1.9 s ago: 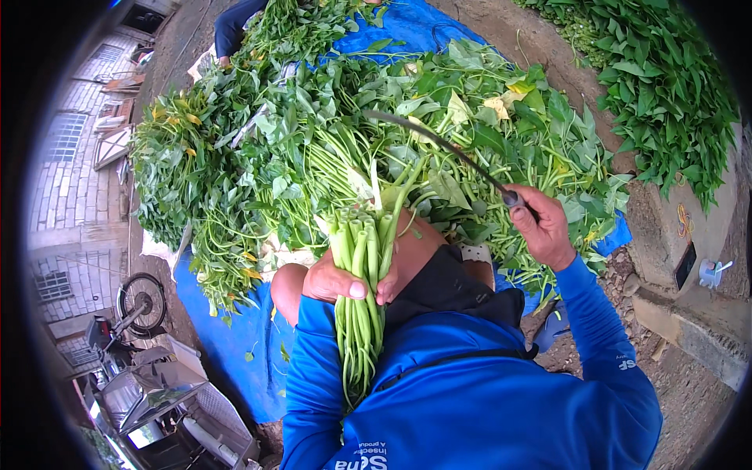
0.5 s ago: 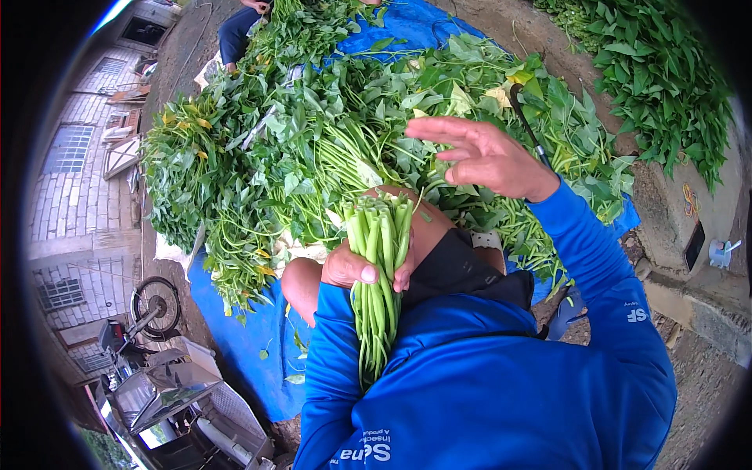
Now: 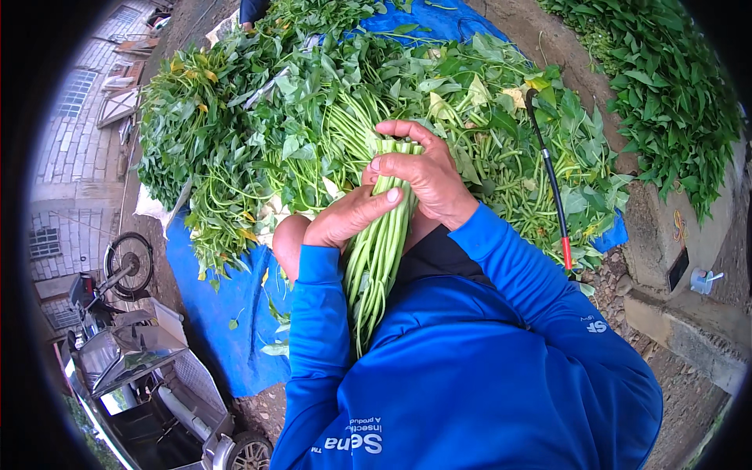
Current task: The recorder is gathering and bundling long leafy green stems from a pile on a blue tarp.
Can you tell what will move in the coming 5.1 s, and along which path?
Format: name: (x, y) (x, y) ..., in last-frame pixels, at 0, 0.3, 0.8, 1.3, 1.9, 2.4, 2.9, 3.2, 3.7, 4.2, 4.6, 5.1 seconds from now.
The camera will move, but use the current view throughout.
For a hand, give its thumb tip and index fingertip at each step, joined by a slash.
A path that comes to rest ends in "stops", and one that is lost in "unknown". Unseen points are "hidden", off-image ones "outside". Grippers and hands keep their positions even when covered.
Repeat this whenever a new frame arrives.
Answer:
bunch of leafy green stems: (378, 241) (349, 269) (298, 275) (293, 291) (232, 352) (317, 307) (315, 299) (323, 300) (310, 309) (292, 305) (211, 373) (256, 379)
left hand: (400, 197)/(407, 194) (380, 252)/(379, 212) (296, 263)/(310, 221) (307, 280)/(320, 232) (237, 340)/(241, 291) (305, 277)/(327, 244) (296, 243)/(333, 237) (303, 262)/(338, 240) (305, 313)/(348, 274) (311, 264)/(272, 232) (177, 367)/(163, 332) (259, 378)/(256, 334)
right hand: (377, 167)/(377, 135) (321, 170)/(327, 126) (283, 200)/(288, 193) (238, 239)/(238, 134) (163, 293)/(181, 196) (300, 234)/(323, 226) (289, 227)/(289, 211) (298, 222)/(297, 202) (255, 256)/(240, 186) (214, 247)/(209, 183) (281, 192)/(267, 137) (464, 104)/(462, 75)

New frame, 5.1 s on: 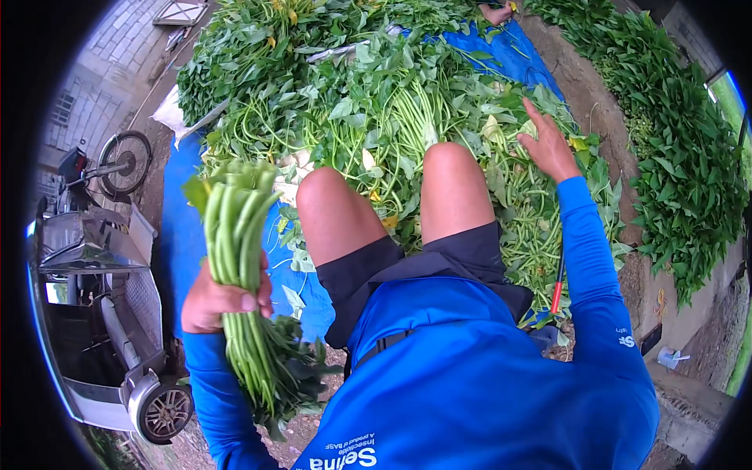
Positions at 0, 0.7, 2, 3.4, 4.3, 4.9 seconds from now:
bunch of leafy green stems: (244, 308) (375, 251) (246, 288) (226, 185) (293, 197) (265, 195)
left hand: (252, 306)/(262, 259) (394, 245)/(406, 215) (241, 269)/(236, 251) (245, 179)/(252, 115) (315, 191)/(324, 149) (258, 187)/(278, 133)
right hand: (523, 131)/(529, 107) (434, 179)/(439, 130) (364, 123)/(363, 118) (303, 47)/(299, 59) (366, 109)/(363, 123) (280, 131)/(281, 118)

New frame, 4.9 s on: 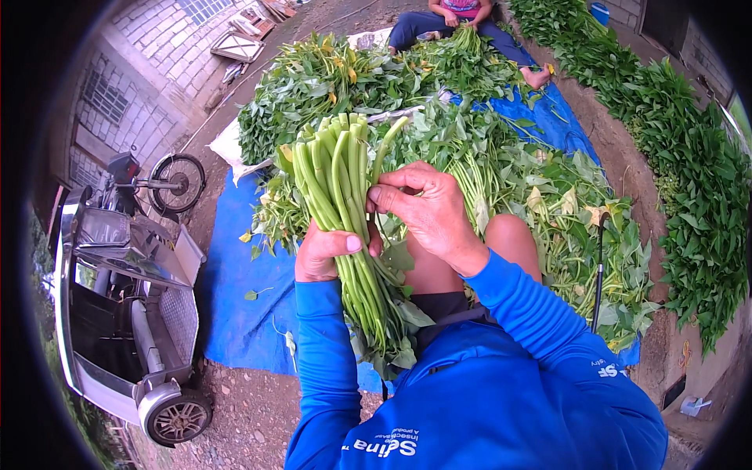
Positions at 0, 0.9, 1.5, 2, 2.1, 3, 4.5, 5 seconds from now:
bunch of leafy green stems: (355, 249) (314, 231) (340, 215) (353, 219) (358, 216) (340, 217) (469, 292) (468, 298)
left hand: (353, 242)/(368, 197) (282, 203)/(306, 146) (302, 168)/(325, 120) (323, 163)/(345, 125) (331, 157)/(353, 124) (305, 146)/(319, 129) (478, 304)/(476, 282) (480, 308)/(479, 286)
right hand: (374, 198)/(373, 186) (372, 216)/(348, 201) (345, 182)/(336, 174) (315, 142)/(331, 123) (319, 141)/(345, 122) (327, 161)/(324, 153) (682, 347)/(683, 346) (706, 340)/(705, 342)

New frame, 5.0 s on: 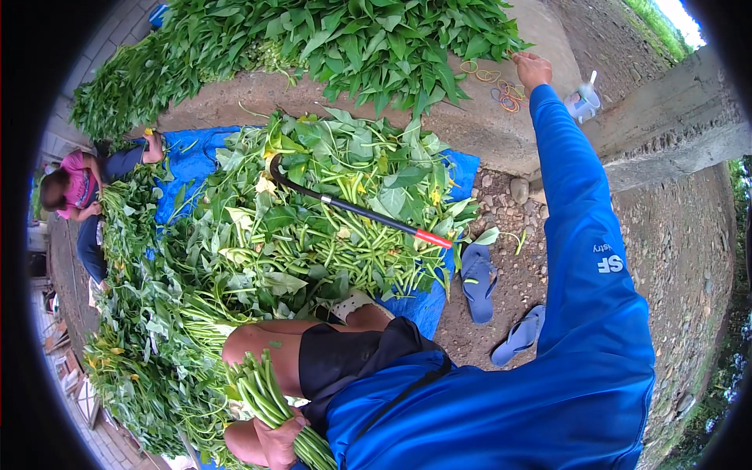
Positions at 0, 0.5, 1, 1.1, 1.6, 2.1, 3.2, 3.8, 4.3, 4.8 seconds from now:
bunch of leafy green stems: (288, 425) (289, 436) (295, 446) (295, 446) (286, 433) (282, 435) (314, 421) (318, 409) (300, 428) (299, 427)
orange rubber band: (512, 55) (330, 257) (302, 390) (287, 392) (249, 386) hidden hidden (274, 361) (256, 393) (225, 378)
left hand: (299, 419)/(283, 400) (302, 430)/(296, 421) (303, 435)/(285, 418) (300, 435)/(282, 418) (288, 419)/(273, 404) (286, 420)/(274, 405) (246, 373)/(260, 380) (270, 367)/(274, 379) (227, 385)/(267, 394) (223, 404)/(275, 395)
right hand: (513, 52)/(515, 53) (340, 254)/(330, 252) (298, 386)/(292, 384) (285, 391)/(278, 389) (243, 391)/(253, 384) (267, 394)/(259, 371) (274, 400)/(253, 373) (307, 316)/(291, 312) (298, 428)/(260, 398) (239, 404)/(219, 351)

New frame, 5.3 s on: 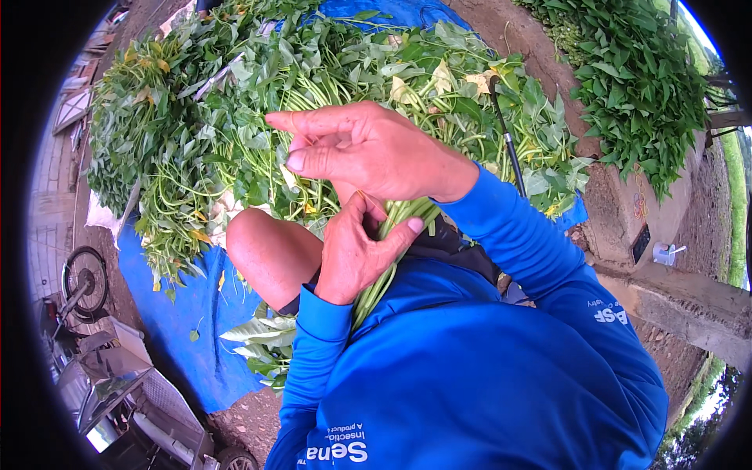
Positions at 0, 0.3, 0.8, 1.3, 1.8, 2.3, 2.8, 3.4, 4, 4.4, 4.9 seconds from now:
bunch of leafy green stems: (376, 282) (355, 269) (373, 291) (387, 278) (391, 283) (390, 267) (272, 277) (260, 289) (263, 289) (271, 292) (288, 306)
orange rubber band: (323, 188) (369, 238) (384, 275) (401, 268) (407, 276) (405, 256) (249, 238) (234, 262) (244, 264) (259, 265) (283, 292)
left hand: (398, 222)/(384, 221) (319, 204)/(336, 199) (349, 219)/(356, 203) (402, 298)/(389, 256) (408, 297)/(389, 264) (398, 286)/(381, 255) (266, 266)/(277, 214) (236, 304)/(270, 251) (245, 304)/(275, 257) (264, 302)/(284, 249) (282, 330)/(312, 279)
right hand: (313, 152)/(292, 107) (435, 253)/(435, 248) (403, 183)/(379, 212) (403, 181)/(393, 190) (390, 224)/(375, 234) (426, 180)/(424, 172) (282, 242)/(279, 233) (270, 245)/(258, 238) (305, 250)/(288, 235) (280, 118)/(265, 115) (266, 145)/(245, 155)

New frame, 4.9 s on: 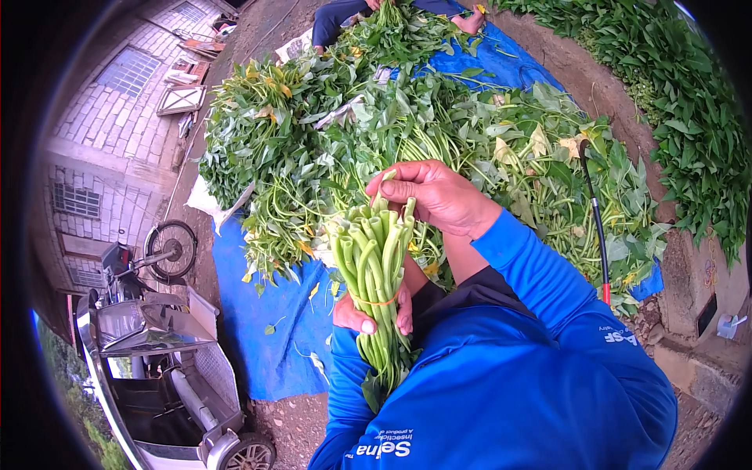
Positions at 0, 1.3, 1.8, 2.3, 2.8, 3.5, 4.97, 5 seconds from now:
bunch of leafy green stems: (378, 311) (275, 181) (427, 318) (442, 311) (445, 311) (416, 288) (249, 226) (249, 208)
orange rubber band: (376, 302) (212, 97) (452, 266) (472, 271) (478, 272) (442, 251) (122, 137) (111, 129)
left hand: (367, 331)/(403, 298) (248, 109)/(254, 68) (467, 293)/(468, 270) (476, 288)/(480, 268) (465, 265)/(477, 266) (425, 299)/(459, 255) (161, 169)/(217, 81) (131, 143)/(186, 58)
right hand: (386, 186)/(368, 191) (268, 238)/(281, 124) (473, 232)/(458, 224) (485, 254)/(478, 240) (479, 255)/(486, 246) (449, 280)/(428, 197) (365, 52)/(361, 14) (304, 51)/(308, 9)

